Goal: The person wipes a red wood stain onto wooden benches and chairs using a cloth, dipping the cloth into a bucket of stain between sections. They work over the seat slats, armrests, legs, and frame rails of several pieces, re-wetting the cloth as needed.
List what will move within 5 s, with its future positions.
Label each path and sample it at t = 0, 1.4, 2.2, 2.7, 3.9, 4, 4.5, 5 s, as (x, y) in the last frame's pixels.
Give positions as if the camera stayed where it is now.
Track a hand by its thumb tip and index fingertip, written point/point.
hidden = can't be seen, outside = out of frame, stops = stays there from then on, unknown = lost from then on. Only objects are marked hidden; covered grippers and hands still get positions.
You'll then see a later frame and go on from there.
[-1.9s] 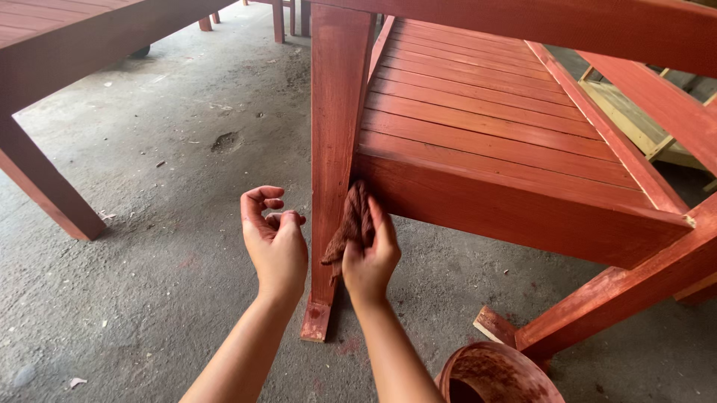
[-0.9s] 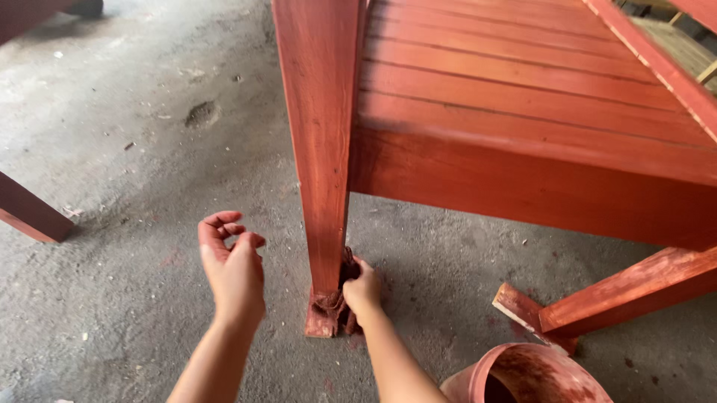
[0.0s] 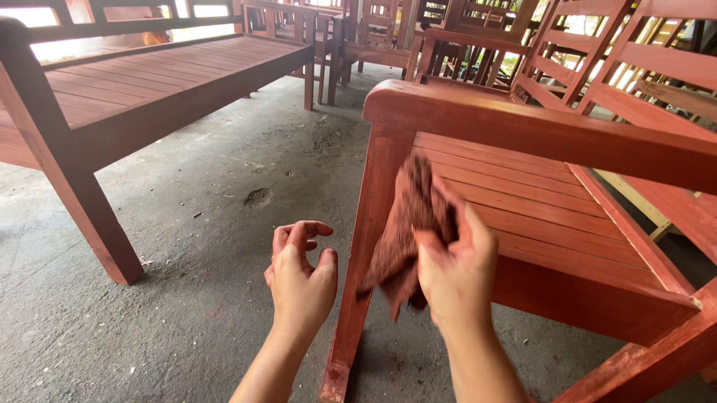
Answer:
red-stained cloth: (408, 233) (363, 320) (346, 386) (323, 397) (331, 385) (337, 382) (341, 349) (353, 254)
left hand: (325, 254)/(325, 238) (301, 268)/(303, 256) (296, 286)/(298, 274) (324, 378)/(317, 389) (321, 365)/(307, 365) (328, 361)/(308, 365) (327, 329)/(317, 324) (336, 235)/(330, 233)
right hand: (418, 236)/(431, 191) (332, 325)/(333, 299) (353, 394)/(356, 358) (343, 364)/(328, 360) (354, 383)/(346, 382) (359, 371)/(347, 373) (368, 346)/(361, 340) (388, 253)/(382, 251)

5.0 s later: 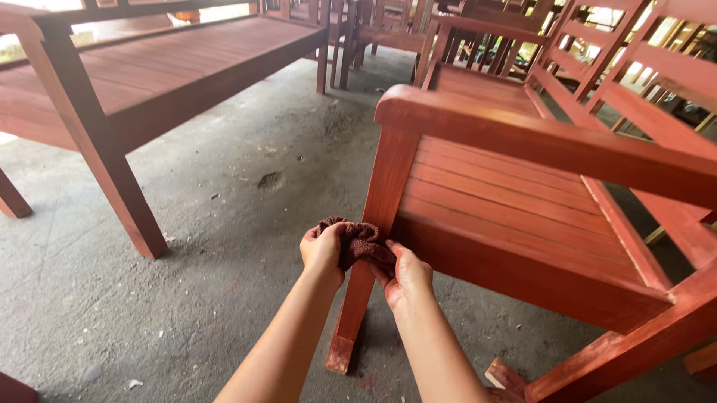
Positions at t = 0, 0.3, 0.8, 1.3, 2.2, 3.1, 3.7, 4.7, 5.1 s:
red-stained cloth: (358, 243) (363, 200) (376, 143) (576, 173) outside (612, 367) outside hidden hidden
left hand: (343, 224)/(337, 222) (347, 178)/(342, 177) (351, 122)/(342, 121) (541, 158)/(504, 130) outside (601, 348)/(560, 343) outside outside outside
right hand: (391, 243)/(385, 240) (404, 199)/(399, 197) (420, 132)/(420, 132) (675, 158)/(632, 142) outside (651, 368)/(644, 367) outside unknown

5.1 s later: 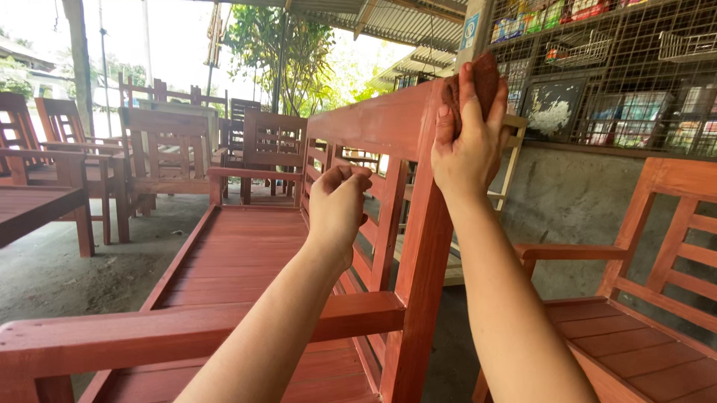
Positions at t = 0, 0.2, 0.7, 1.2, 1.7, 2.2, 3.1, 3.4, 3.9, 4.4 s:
red-stained cloth: (475, 92) (468, 122) (427, 327) outside (393, 335) (394, 313) (400, 320) (406, 352) (414, 330) (406, 328)
left hand: (362, 178)/(368, 178) (358, 191)/(363, 189) (363, 280)/(366, 274) (281, 401)/(285, 391) outside/(290, 392) outside outside outside outside outside
right hand: (446, 106)/(466, 69) (440, 148)/(454, 113) (398, 348)/(412, 320) outside/(404, 399) (372, 367)/(357, 352) (391, 336)/(372, 321) (392, 351)/(373, 328) (396, 383)/(383, 356) (401, 362)/(390, 335) (389, 339)/(381, 321)

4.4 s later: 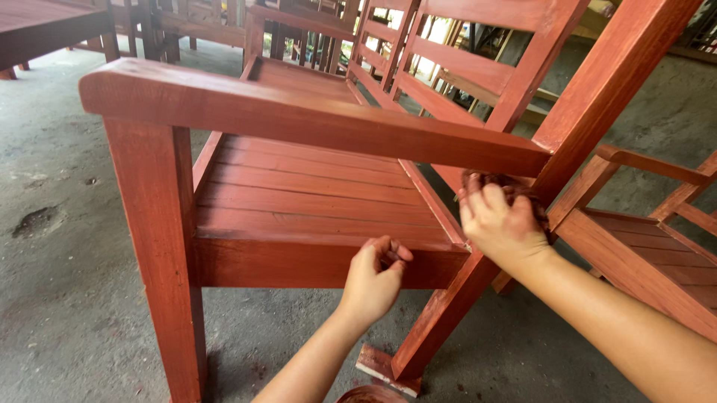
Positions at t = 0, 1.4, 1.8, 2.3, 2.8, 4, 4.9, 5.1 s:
red-stained cloth: (504, 199) (455, 262) (254, 299) (379, 259) (452, 289) (438, 277) (428, 285) (381, 283)
left hand: (397, 263)/(402, 261) (326, 243)/(332, 237) (282, 214)/(285, 197) (282, 220)/(286, 207) (342, 342)/(349, 322) outside (309, 339)/(308, 324) (273, 354)/(272, 341)
right hand: (481, 208)/(475, 189) (444, 265)/(450, 232) (236, 246)/(263, 212) (380, 275)/(371, 234) (446, 297)/(466, 273) (432, 285)/(455, 263) (417, 290)/(441, 271) (370, 292)/(393, 268)

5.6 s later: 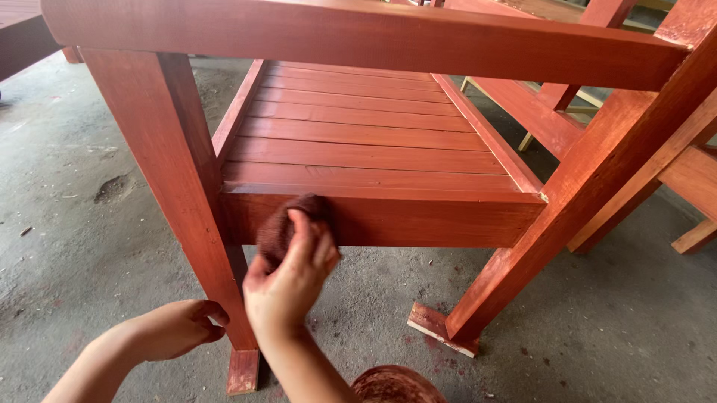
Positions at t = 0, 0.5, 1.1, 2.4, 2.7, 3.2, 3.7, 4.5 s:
red-stained cloth: (289, 229) (258, 252) (324, 286) (305, 296) (302, 256) (246, 228) (409, 248) (278, 241)
left hand: (222, 333)/(226, 327) (220, 317)/(218, 320) (305, 250)/(283, 238) (263, 233)/(239, 211) (178, 209)/(171, 196) (164, 212)/(162, 202) (201, 213)/(195, 201) (230, 217)/(227, 203)
right hand: (265, 253)/(289, 211) (269, 255)/(275, 220) (356, 250)/(336, 231) (330, 282)/(318, 247) (304, 257)/(326, 227) (244, 221)/(264, 207) (406, 237)/(430, 229) (289, 242)/(295, 221)

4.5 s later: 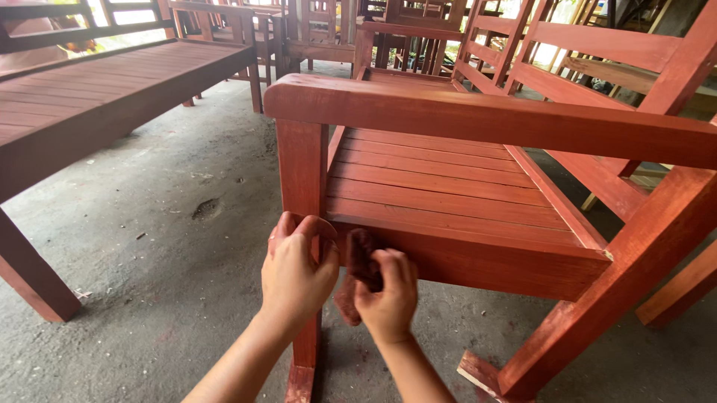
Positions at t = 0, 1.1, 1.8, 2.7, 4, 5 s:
red-stained cloth: (358, 272) (437, 283) (342, 308) (366, 259) (545, 312) (564, 306)
left hand: (331, 246)/(328, 235) (337, 243)/(336, 233) (305, 217)/(303, 205) (288, 214)/(288, 204) (428, 295)/(436, 269) (439, 309)/(444, 293)
right hand: (367, 274)/(376, 256) (429, 279)/(452, 274) (342, 288)/(350, 264) (372, 243)/(388, 228) (546, 308)/(571, 303) (553, 305)/(576, 299)

